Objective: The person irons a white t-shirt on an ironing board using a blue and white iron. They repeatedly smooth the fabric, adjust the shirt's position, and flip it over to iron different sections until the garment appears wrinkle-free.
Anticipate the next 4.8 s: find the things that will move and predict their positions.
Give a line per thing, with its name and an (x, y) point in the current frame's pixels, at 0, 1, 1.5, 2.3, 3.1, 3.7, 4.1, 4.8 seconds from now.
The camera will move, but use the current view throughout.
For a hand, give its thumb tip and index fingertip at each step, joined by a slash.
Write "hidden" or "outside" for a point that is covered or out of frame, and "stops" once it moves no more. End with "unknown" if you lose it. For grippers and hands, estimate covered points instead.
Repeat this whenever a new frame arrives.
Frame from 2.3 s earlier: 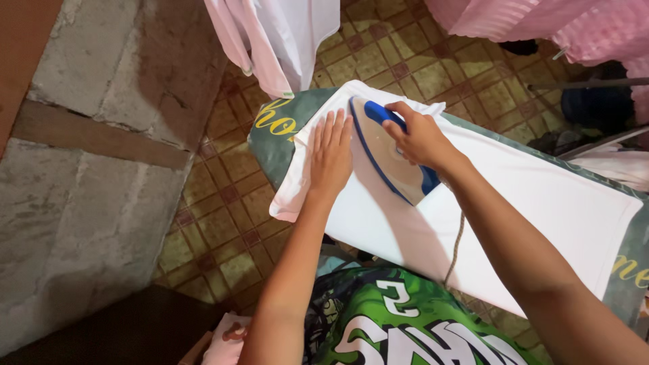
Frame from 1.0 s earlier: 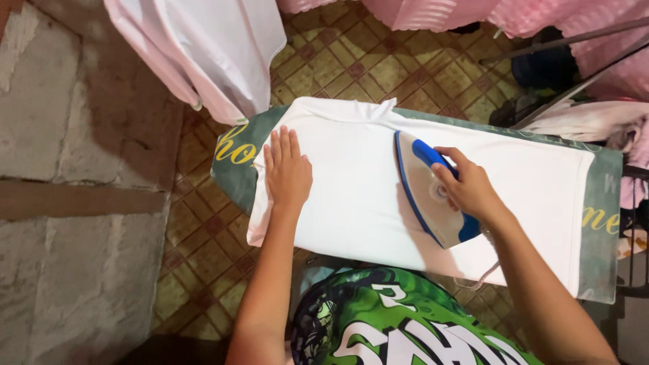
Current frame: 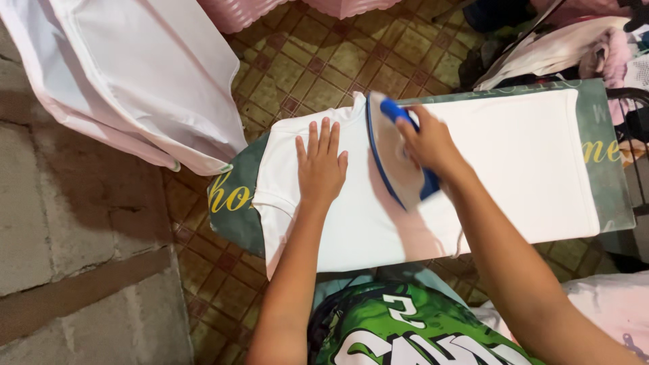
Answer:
blue and white iron: (399, 152) (421, 140) (472, 182) (503, 200) (503, 184) (466, 132) (504, 194) (478, 159)
left hand: (346, 153)/(335, 124) (336, 154)/(327, 124) (379, 160)/(364, 132) (386, 163)/(370, 136) stops
right hand: (398, 122)/(400, 112) (414, 109)/(415, 99) (467, 158)/(463, 144) (505, 179)/(502, 163) (508, 160)/(505, 145) (467, 104)/(463, 90) (502, 174)/(494, 154) (476, 133)/(468, 118)

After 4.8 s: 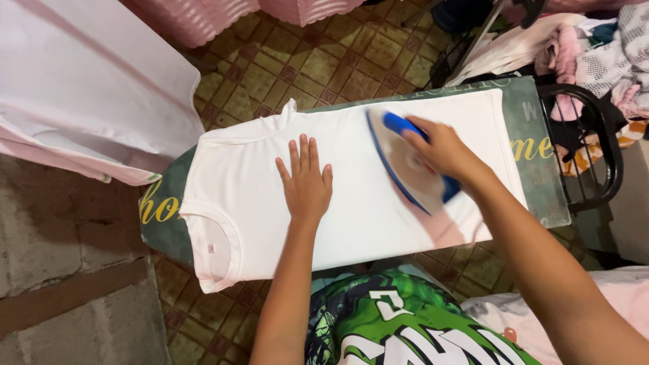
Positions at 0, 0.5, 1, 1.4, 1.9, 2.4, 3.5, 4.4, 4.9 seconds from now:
blue and white iron: (411, 161) (408, 147) (456, 196) (437, 151) (463, 182) (454, 132) (487, 149) (510, 150) (522, 165)
right hand: (404, 135)/(401, 121) (403, 119)/(398, 109) (457, 173)/(457, 155) (437, 123)/(435, 111) (466, 157)/(466, 140) (458, 98)/(454, 91) (497, 116)/(494, 109) (521, 116)/(516, 108) (532, 134)/(528, 122)

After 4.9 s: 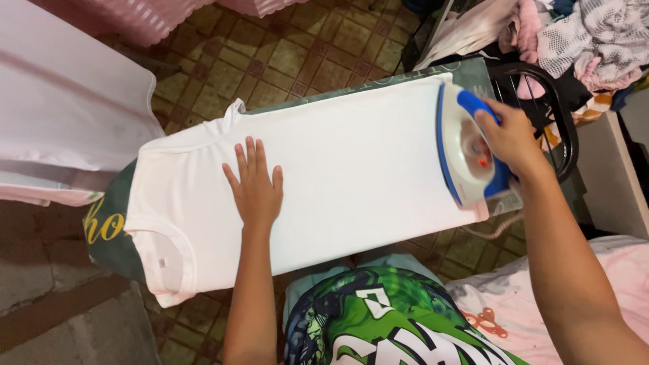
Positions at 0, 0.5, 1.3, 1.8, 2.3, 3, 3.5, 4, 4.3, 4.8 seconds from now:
blue and white iron: (473, 146) (472, 185) (344, 224) (409, 213) (429, 220) (587, 195) (586, 181) (515, 179) (466, 165) (473, 202)
white t-shirt: (306, 182) (306, 182) (306, 182) (306, 182) (306, 182) (279, 179) (293, 183) (282, 162) stops
left hand: (278, 169)/(258, 141) (277, 172)/(256, 145) (211, 251)/(196, 252) (207, 248)/(198, 251) (205, 248)/(191, 247) (412, 85)/(408, 63) (426, 46)/(426, 42) (378, 167)/(362, 150) (386, 194)/(361, 177) (382, 193)/(357, 176)
right hand: (478, 114)/(476, 102) (471, 166)/(462, 146) (327, 220)/(311, 200) (403, 208)/(387, 185) (421, 218)/(406, 192) (615, 196)/(596, 165) (613, 190)/(612, 158) (544, 175)/(530, 155) (476, 150)/(474, 138) (486, 193)/(482, 174)

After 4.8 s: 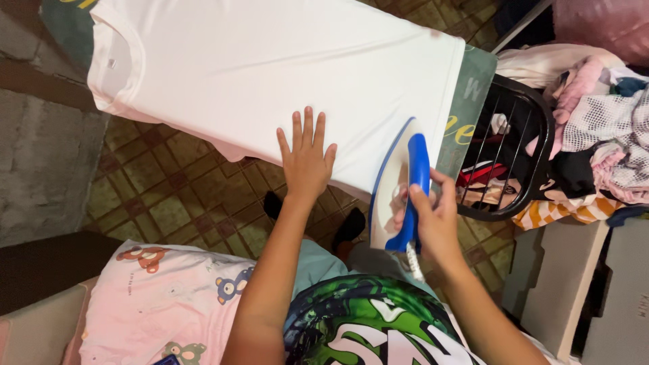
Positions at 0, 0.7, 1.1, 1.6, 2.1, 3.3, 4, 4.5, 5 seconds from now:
blue and white iron: (401, 190) (351, 175) (326, 172) (329, 189) (397, 245) (350, 158) (272, 122) (358, 145) (412, 167)
left hand: (334, 145)/(320, 113) (232, 125)/(201, 103) (195, 116)/(163, 94) (221, 104)/(194, 73) (287, 116)/(273, 82) (245, 119)/(236, 92) (229, 96)/(228, 69) (233, 92)/(230, 65) (235, 93)/(232, 63)
right hand: (414, 185)/(425, 172) (358, 173)/(358, 150) (335, 175)/(336, 152) (331, 194)/(341, 171) (407, 255)/(416, 231) (370, 157)/(382, 139) (273, 111)/(294, 93) (374, 140)/(387, 124) (434, 164)/(440, 146)

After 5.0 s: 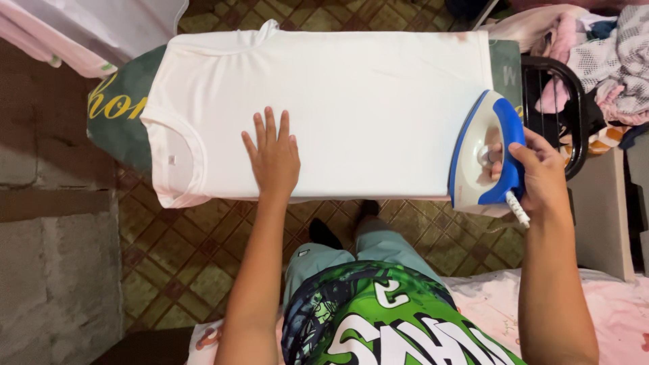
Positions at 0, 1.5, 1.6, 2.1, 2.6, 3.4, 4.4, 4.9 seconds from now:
blue and white iron: (487, 156) (419, 101) (433, 101) (488, 102) (453, 126) (263, 169) (259, 163) (262, 164)
white t-shirt: (322, 116) (322, 116) (322, 116) (322, 116) (322, 116) (345, 119) (346, 108) (348, 105)
right hand: (512, 147)/(509, 129) (431, 80)/(431, 68) (447, 80)/(448, 69) (512, 84)/(509, 76) (480, 120)/(474, 95) (261, 155)/(253, 141) (254, 146)/(246, 135) (259, 150)/(249, 139)

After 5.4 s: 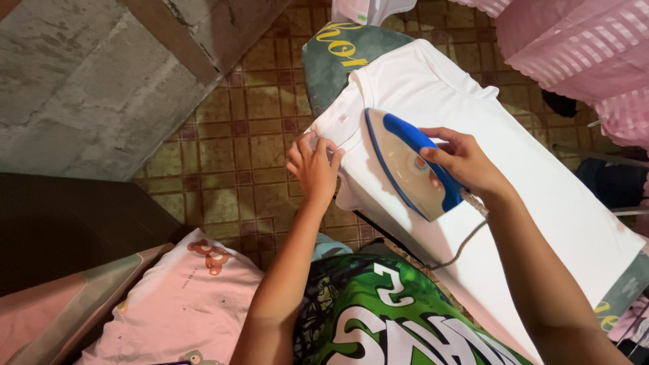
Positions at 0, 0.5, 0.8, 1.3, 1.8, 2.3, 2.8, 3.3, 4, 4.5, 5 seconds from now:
blue and white iron: (411, 164) (405, 159) (408, 165) (405, 165) (412, 151) (392, 129) (397, 143) (400, 155) (396, 184) (385, 187) (383, 187)
left hand: (343, 153)/(333, 150) (343, 153)/(334, 149) (344, 152)/(334, 149) (343, 152)/(334, 150) (344, 153)/(334, 150) (344, 154)/(335, 151) (345, 153)/(335, 151) (343, 152)/(333, 150) (326, 163)/(314, 140) (309, 165)/(300, 160) (308, 160)/(297, 144)
right hand: (423, 153)/(415, 137) (418, 146)/(410, 131) (417, 151)/(411, 136) (415, 152)/(408, 137) (425, 138)/(417, 121) (403, 111)/(397, 99) (408, 128)/(402, 114) (412, 141)/(405, 128) (408, 180)/(396, 158) (398, 186)/(383, 162) (390, 188)/(378, 165)

